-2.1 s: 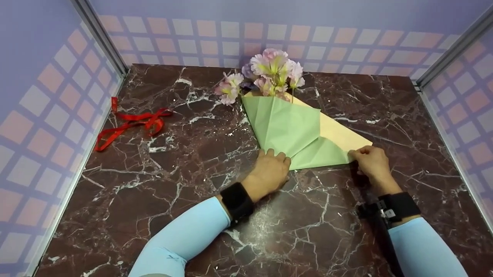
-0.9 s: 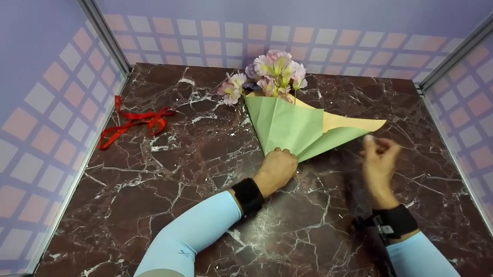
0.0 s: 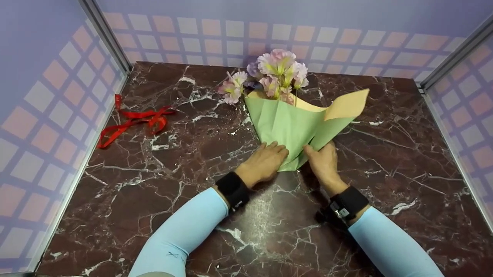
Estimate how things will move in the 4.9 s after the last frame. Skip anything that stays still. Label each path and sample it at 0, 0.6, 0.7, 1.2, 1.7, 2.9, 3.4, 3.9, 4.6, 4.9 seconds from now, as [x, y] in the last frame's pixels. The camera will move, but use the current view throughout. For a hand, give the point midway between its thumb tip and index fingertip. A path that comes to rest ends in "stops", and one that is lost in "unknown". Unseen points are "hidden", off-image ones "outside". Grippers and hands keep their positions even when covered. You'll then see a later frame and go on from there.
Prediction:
flower bouquet in green wrapping paper: [285, 120] [277, 115] [277, 115] [275, 118] [274, 119] [272, 120] [272, 120] [274, 120] [271, 126] [271, 126]
left hand: [281, 155] [270, 154] [264, 150] [245, 134] [240, 137] [222, 130] [279, 169] [237, 157] [281, 176] [285, 178]
right hand: [306, 139] [279, 137] [276, 139] [279, 146] [289, 154] [287, 154] [288, 154] [285, 155] [285, 168] [291, 175]

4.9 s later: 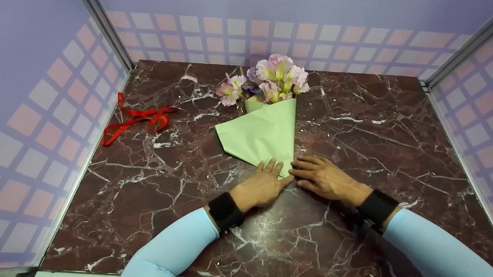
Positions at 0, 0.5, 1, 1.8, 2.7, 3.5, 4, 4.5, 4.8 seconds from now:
left hand: [285, 177] [285, 179] [279, 182] [274, 184] stops
right hand: [292, 173] [290, 152] [289, 141] [292, 124] [299, 113] [290, 140] [289, 146] [299, 112] [303, 106]

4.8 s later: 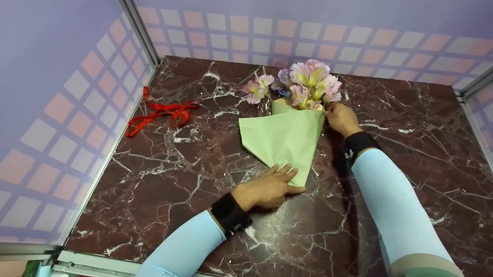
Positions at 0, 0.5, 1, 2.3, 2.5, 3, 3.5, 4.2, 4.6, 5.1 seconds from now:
flower bouquet in green wrapping paper: [294, 132] [297, 131] [297, 128] [297, 127] [297, 127] [297, 127] [299, 126] [374, 126] stops
left hand: [291, 189] [286, 164] [274, 149] [274, 151] [265, 147] [240, 135] [257, 139] [260, 145] stops
right hand: [325, 109] [300, 146] [297, 159] [286, 155] [287, 155] [286, 154] [279, 140] [349, 135] [351, 136] [354, 130]

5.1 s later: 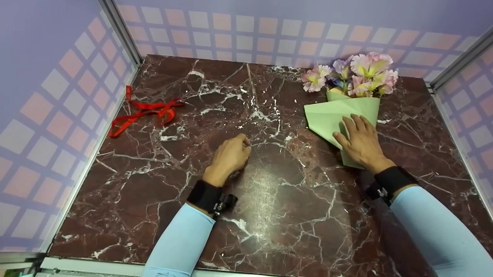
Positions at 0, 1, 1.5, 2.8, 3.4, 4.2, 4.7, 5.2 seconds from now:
red ribbon: [146, 110] [144, 109] [156, 108] [231, 157] [270, 169] [277, 169] stops
left hand: [247, 142] [157, 113] [219, 109] [200, 153] [180, 159] [166, 155] [224, 165] [234, 165]
right hand: [336, 122] [303, 138] [286, 139] [338, 166] [389, 176] unknown

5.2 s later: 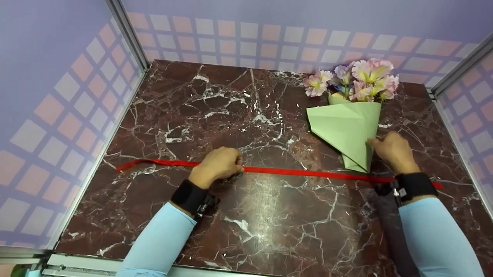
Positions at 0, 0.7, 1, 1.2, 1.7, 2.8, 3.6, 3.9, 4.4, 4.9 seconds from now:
flower bouquet in green wrapping paper: [355, 121] [354, 118] [354, 116] [352, 113] [321, 115] [287, 138] [287, 133] [288, 133] [284, 142] [285, 140]
left hand: [237, 166] [241, 168] [244, 163] [247, 157] [275, 143] [268, 148] [264, 140] [268, 136] [264, 146] [264, 142]

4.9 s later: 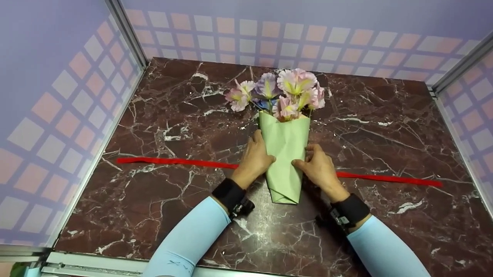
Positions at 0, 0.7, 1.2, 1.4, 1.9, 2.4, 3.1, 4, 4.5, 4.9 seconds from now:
red ribbon: [231, 166] [231, 166] [260, 168] [260, 167] [262, 164] [307, 169] [315, 157] [305, 154] [304, 150] [299, 141]
left hand: [263, 140] [220, 162] [208, 158] [212, 149] [236, 131] [265, 122] [312, 143] [297, 145] [291, 146] [297, 140]
right hand: [297, 152] [322, 164] [331, 170] [331, 166] [334, 156] [340, 150] [319, 141] [304, 152] [306, 147] [322, 144]

